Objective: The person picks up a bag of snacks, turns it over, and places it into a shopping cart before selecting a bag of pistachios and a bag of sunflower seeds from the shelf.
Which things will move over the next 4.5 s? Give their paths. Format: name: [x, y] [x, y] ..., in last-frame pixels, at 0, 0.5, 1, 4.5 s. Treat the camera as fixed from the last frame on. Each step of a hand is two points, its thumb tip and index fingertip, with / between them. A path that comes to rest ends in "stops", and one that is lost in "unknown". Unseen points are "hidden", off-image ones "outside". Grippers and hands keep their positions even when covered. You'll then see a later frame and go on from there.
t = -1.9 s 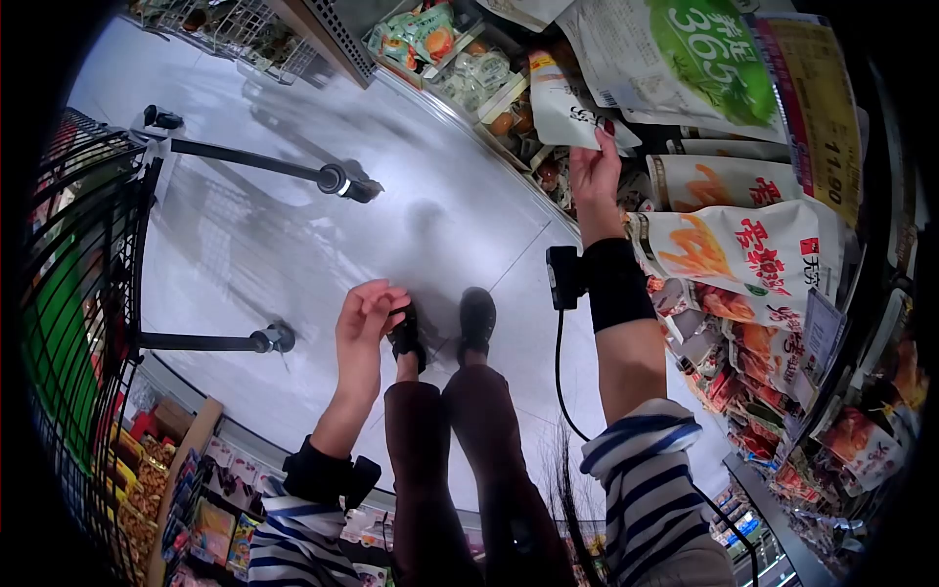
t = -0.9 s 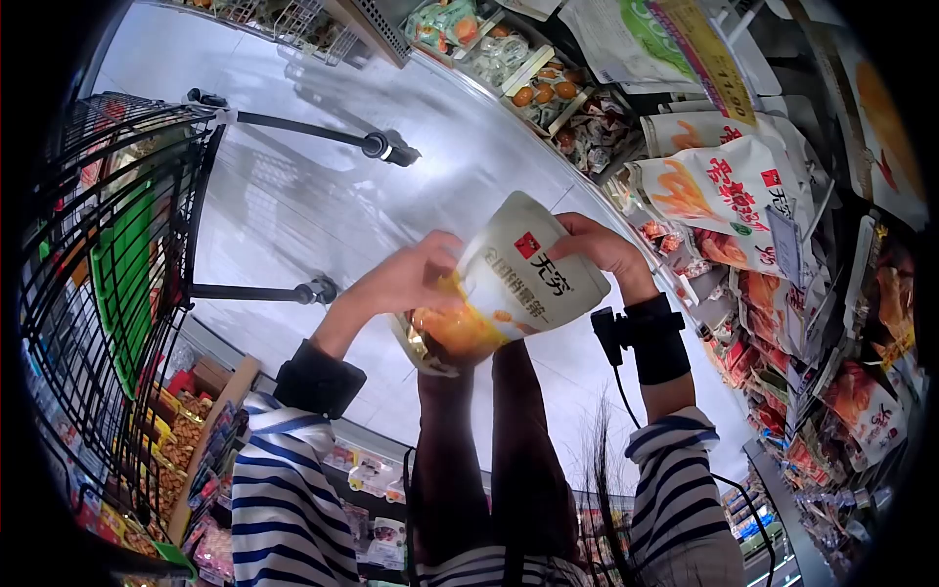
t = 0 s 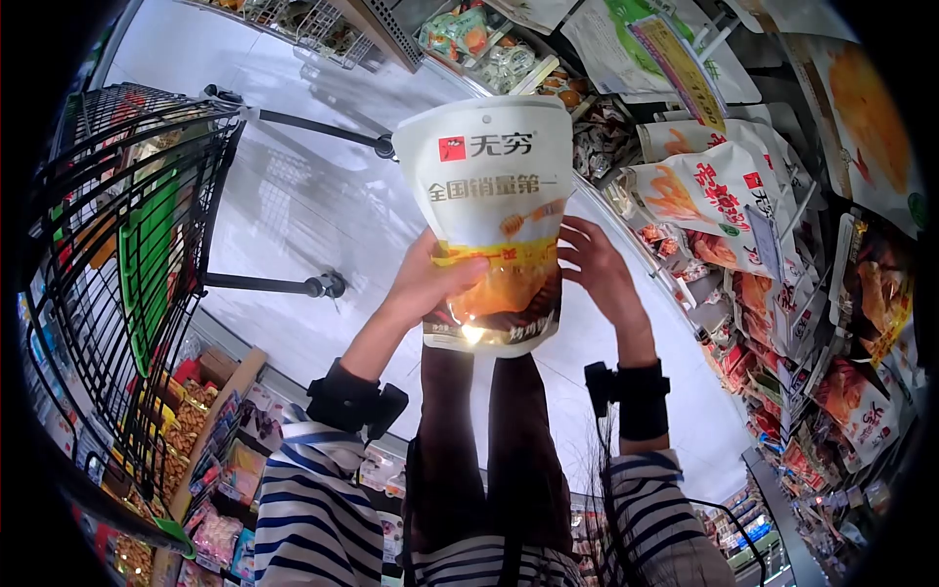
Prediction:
white chicken snack bag with yellow tape: [489, 225] [498, 224] [509, 221] [484, 217]
left hand: [486, 260]/[473, 235] [463, 243]/[470, 227] [465, 247]/[476, 225] unknown
right hand: [595, 251]/[568, 220] [536, 289]/[552, 237] [540, 291]/[560, 238] [553, 294]/[551, 267]

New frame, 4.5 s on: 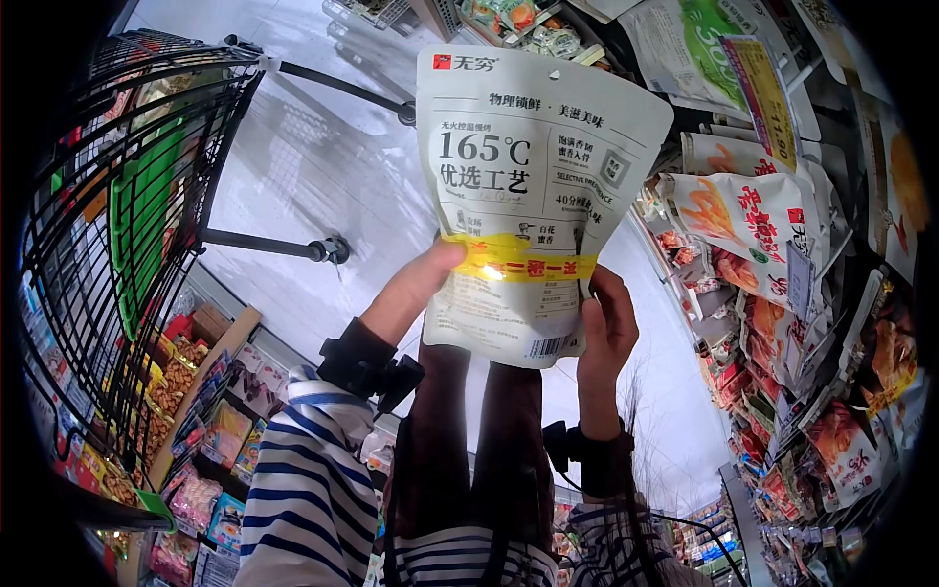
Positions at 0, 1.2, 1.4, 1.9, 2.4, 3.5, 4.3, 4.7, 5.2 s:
white chicken snack bag with yellow tape: [525, 205] [527, 200] [528, 194] [593, 245] [569, 265] [641, 531] outside outside outside
right hand: [589, 301]/[590, 270] [585, 286]/[602, 251] [545, 301]/[584, 243] [581, 302]/[588, 265] [589, 321]/[585, 277] [639, 579]/[654, 504] outside outside outside

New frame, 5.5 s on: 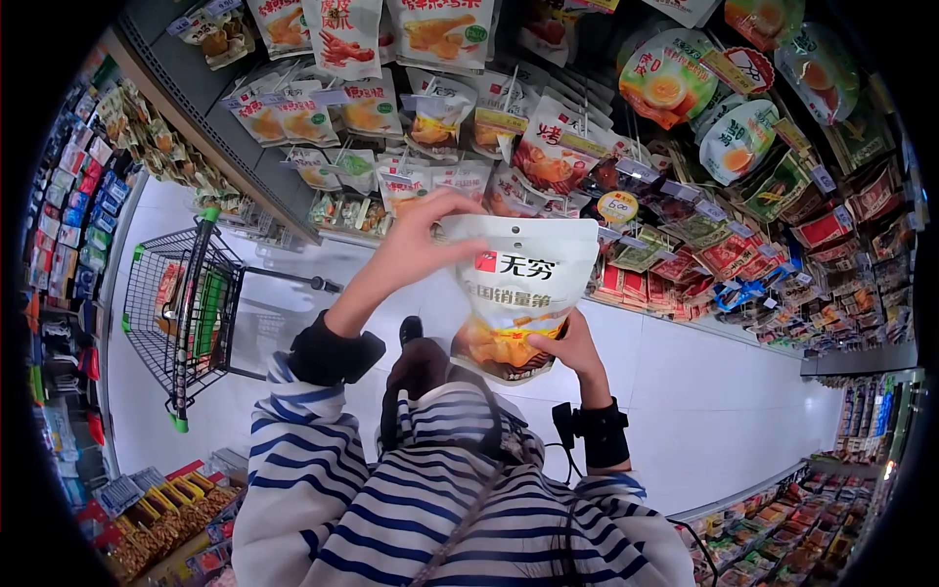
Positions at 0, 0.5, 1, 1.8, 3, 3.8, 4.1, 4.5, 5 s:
white chicken snack bag with yellow tape: [516, 296] [509, 242] [446, 164] [360, 159] [358, 188] [419, 181] [444, 185] [456, 176] [482, 167]
left hand: [479, 244]/[479, 214] [480, 197]/[484, 173] [427, 207]/[436, 176] [368, 193]/[359, 174] [361, 219]/[356, 200] [406, 219]/[404, 197] [429, 223]/[431, 199] [448, 154]/[448, 142] [474, 141]/[469, 137]
right hand: [529, 339]/[535, 302] [517, 288]/[526, 258] [459, 194]/[468, 173] [497, 140]/[520, 130] [498, 108]/[527, 106] [469, 162]/[464, 152] [480, 150]/[479, 148] [494, 157]/[494, 154] [514, 145]/[515, 142]

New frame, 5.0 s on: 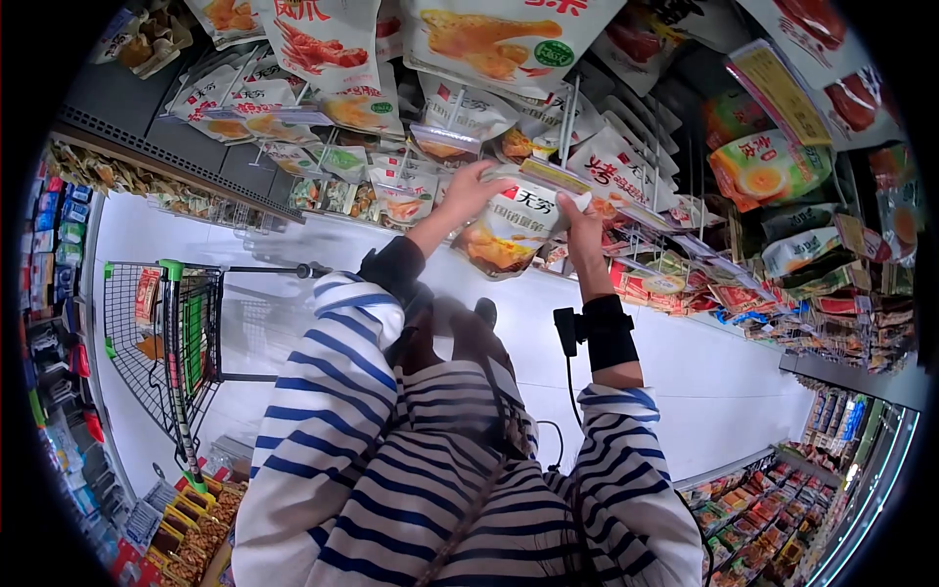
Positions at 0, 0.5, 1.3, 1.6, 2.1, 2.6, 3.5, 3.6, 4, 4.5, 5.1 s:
white chicken snack bag with yellow tape: [516, 220] [529, 192] [530, 188] [533, 180] [542, 173] [546, 169] [544, 162] [544, 161] [538, 163] stops
left hand: [510, 183]/[500, 170] [526, 159]/[522, 148] [530, 158]/[522, 141] [535, 157]/[522, 137] [538, 147]/[520, 129] [536, 140]/[519, 132] [522, 178]/[501, 144] [524, 177]/[503, 142] [515, 179]/[496, 150] [393, 209]/[380, 198] [343, 358]/[324, 340]
right hand: [562, 197]/[561, 187] [583, 183]/[579, 179] [585, 170]/[594, 182] [584, 166]/[592, 181] [582, 159]/[585, 154] [582, 146]/[588, 140] [572, 165]/[571, 173] [571, 163]/[571, 166] [576, 184]/[566, 186] [617, 272]/[592, 263] [615, 365]/[592, 354]

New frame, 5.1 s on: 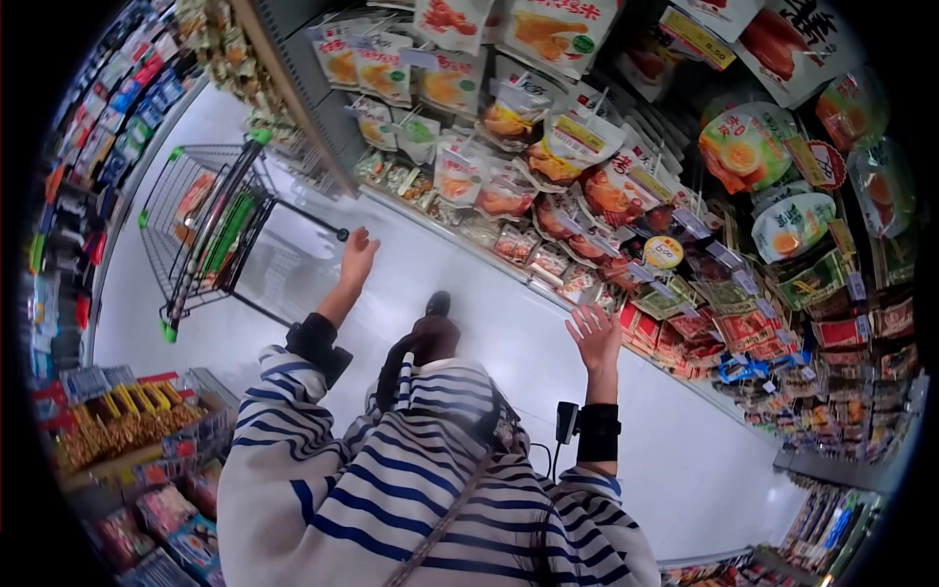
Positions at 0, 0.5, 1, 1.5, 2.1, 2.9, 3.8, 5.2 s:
black wire shopping cart with green trim: [213, 227] [213, 227] [213, 227] [213, 227] [198, 215] [226, 220] [256, 234] [256, 234]
left hand: [375, 241]/[364, 228] [288, 338]/[274, 325] [208, 404]/[200, 395] [175, 436]/[172, 429] [165, 424]/[164, 419] [164, 371]/[164, 364] [164, 269]/[162, 270] [176, 265]/[173, 257]
right hand: [615, 313]/[595, 305] [515, 310]/[500, 304] [338, 308]/[336, 304] [191, 265]/[210, 261] [208, 221]/[212, 228] [254, 210]/[259, 215] [290, 255]/[309, 239] [272, 291]/[283, 270]

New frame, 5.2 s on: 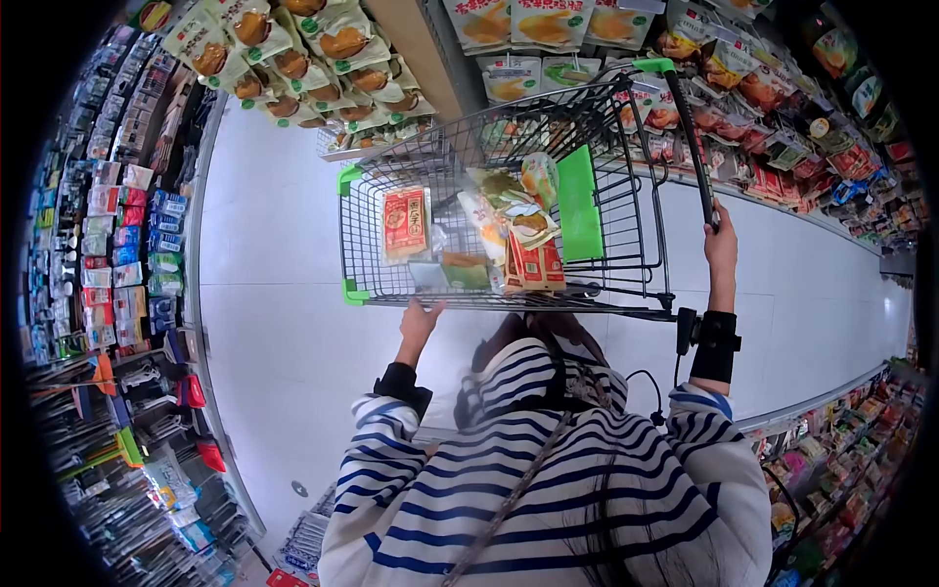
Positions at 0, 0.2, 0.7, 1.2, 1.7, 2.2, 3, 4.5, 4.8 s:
green pistachio bag: [516, 207] [516, 207] [516, 207] [505, 187] [508, 188] [497, 182] [416, 100] [471, 141] [483, 141]
left hand: [446, 303]/[419, 301] [444, 303]/[419, 301] [419, 236]/[423, 228] [425, 225]/[428, 216] [430, 226]/[432, 218] [442, 226]/[446, 220] [385, 140]/[411, 137] [405, 161]/[428, 143] [451, 211]/[461, 182]
right hand: [710, 227]/[717, 202] [711, 225]/[718, 201] [541, 176]/[540, 176] [511, 207]/[517, 201] [513, 206]/[517, 198] [516, 187]/[519, 190] [552, 192]/[536, 199] [567, 187]/[541, 178] [569, 187]/[543, 177]

